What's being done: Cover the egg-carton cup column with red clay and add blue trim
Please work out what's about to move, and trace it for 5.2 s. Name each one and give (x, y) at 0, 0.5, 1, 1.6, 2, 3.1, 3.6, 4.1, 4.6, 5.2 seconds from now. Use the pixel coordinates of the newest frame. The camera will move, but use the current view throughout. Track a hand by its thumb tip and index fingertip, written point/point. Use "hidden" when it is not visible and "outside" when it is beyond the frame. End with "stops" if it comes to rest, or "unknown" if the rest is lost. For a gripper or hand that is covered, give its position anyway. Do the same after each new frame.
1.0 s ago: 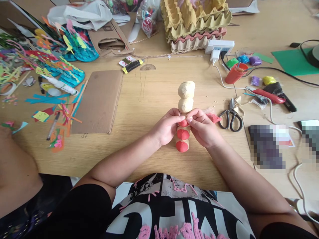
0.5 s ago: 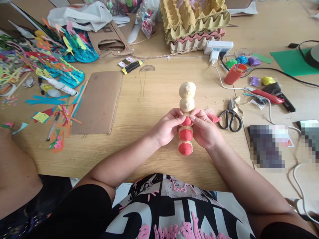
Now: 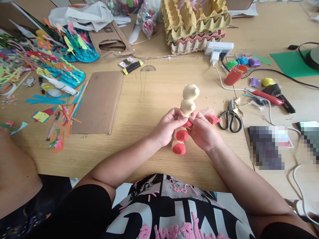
left hand: (190, 117)/(180, 116) (185, 113)/(180, 114) (184, 113)/(178, 115) (185, 112)/(178, 115) (185, 112)/(181, 111) (186, 113)/(183, 107) (190, 118)/(183, 107) (184, 110)/(182, 109) stops
right hand: (189, 115)/(194, 120) (193, 112)/(195, 117) (189, 115)/(193, 119) (190, 114)/(192, 118) (194, 112)/(197, 116) (192, 113)/(193, 109) (189, 117)/(191, 109) (186, 122)/(190, 111) (186, 124)/(189, 113) (189, 119)/(191, 113)

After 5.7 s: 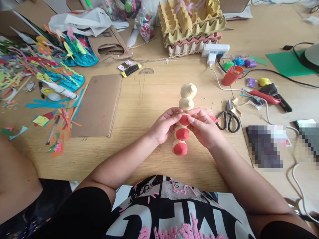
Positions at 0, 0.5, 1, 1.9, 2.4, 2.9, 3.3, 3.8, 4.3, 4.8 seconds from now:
egg-carton cup column with red clay: (184, 120) (185, 120) (186, 119) (186, 121) (182, 124) (181, 125) (182, 122) (182, 124) (179, 124) (182, 123)
left hand: (183, 113)/(180, 113) (184, 114)/(180, 113) (184, 115)/(181, 114) (184, 114)/(181, 115) (186, 120)/(183, 117) (187, 117)/(182, 116) (183, 114)/(181, 109) (184, 117)/(182, 109) (185, 119)/(181, 116) (184, 116)/(185, 111)
right hand: (188, 116)/(189, 115) (185, 116)/(189, 116) (186, 115)/(191, 116) (188, 116)/(195, 116) (183, 120)/(190, 119) (184, 117)/(190, 118) (187, 114)/(190, 117) (183, 117)/(188, 116) (183, 118)/(187, 117) (187, 116)/(191, 116)

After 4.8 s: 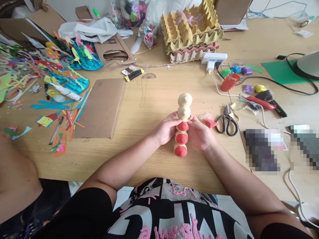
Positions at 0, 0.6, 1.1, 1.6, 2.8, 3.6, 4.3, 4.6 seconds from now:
egg-carton cup column with red clay: (182, 125) (183, 126) (184, 126) (184, 126) (184, 119) (185, 120) (186, 123) (186, 123)
left hand: (184, 119)/(185, 115) (185, 120)/(184, 114) (185, 120)/(184, 113) (185, 119)/(184, 113) (181, 115)/(179, 109) (182, 115)/(181, 112) (183, 118)/(183, 114) (184, 120)/(183, 115)
right hand: (187, 120)/(191, 119) (187, 120)/(190, 120) (188, 120)/(190, 120) (186, 121)/(190, 120) (188, 116)/(188, 111) (188, 118)/(187, 112) (183, 125)/(187, 116) (182, 128)/(187, 117)

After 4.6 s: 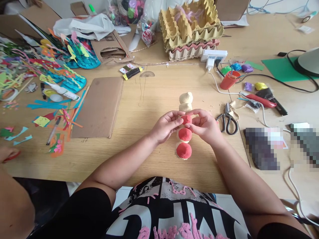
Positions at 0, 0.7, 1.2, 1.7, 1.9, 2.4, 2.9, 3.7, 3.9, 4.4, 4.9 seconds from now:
left hand: (183, 119)/(182, 114) (185, 121)/(181, 112) (186, 122)/(182, 113) (183, 118)/(181, 112) (183, 118)/(181, 112) (182, 117)/(181, 112) (183, 118)/(182, 113) (185, 119)/(183, 115) (182, 116)/(179, 115) stops
right hand: (181, 127)/(186, 116) (186, 122)/(184, 112) (186, 122)/(185, 112) (190, 119)/(186, 112) (191, 117)/(186, 112) (185, 122)/(185, 112) (183, 127)/(186, 116) (182, 127)/(188, 116) (185, 122)/(188, 115) (184, 122)/(184, 122) (183, 121)/(184, 124)

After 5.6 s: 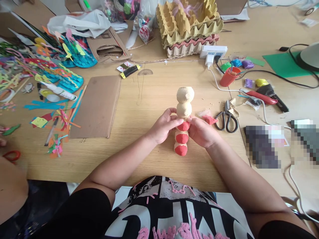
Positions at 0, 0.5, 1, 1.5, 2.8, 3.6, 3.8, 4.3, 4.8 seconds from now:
egg-carton cup column with red clay: (183, 123) (183, 123) (183, 123) (181, 122) (182, 118) (182, 119) (182, 119) (182, 118) (183, 116)
left hand: (184, 118)/(179, 112) (183, 117)/(181, 113) (185, 120)/(180, 114) (180, 115)/(178, 111) (180, 113)/(175, 107) (183, 114)/(176, 106) (182, 113)/(176, 106) (179, 111)/(176, 105) (183, 115)/(172, 99)

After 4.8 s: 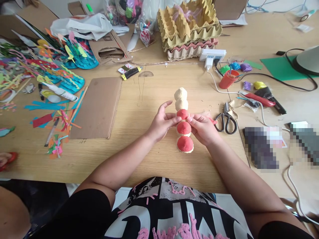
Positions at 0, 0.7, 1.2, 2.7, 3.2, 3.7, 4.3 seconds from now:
left hand: (183, 116)/(172, 101) (180, 113)/(176, 103) (179, 113)/(176, 106) (180, 114)/(176, 105) (181, 117)/(175, 103) (184, 121)/(175, 104) (184, 116)/(173, 107)

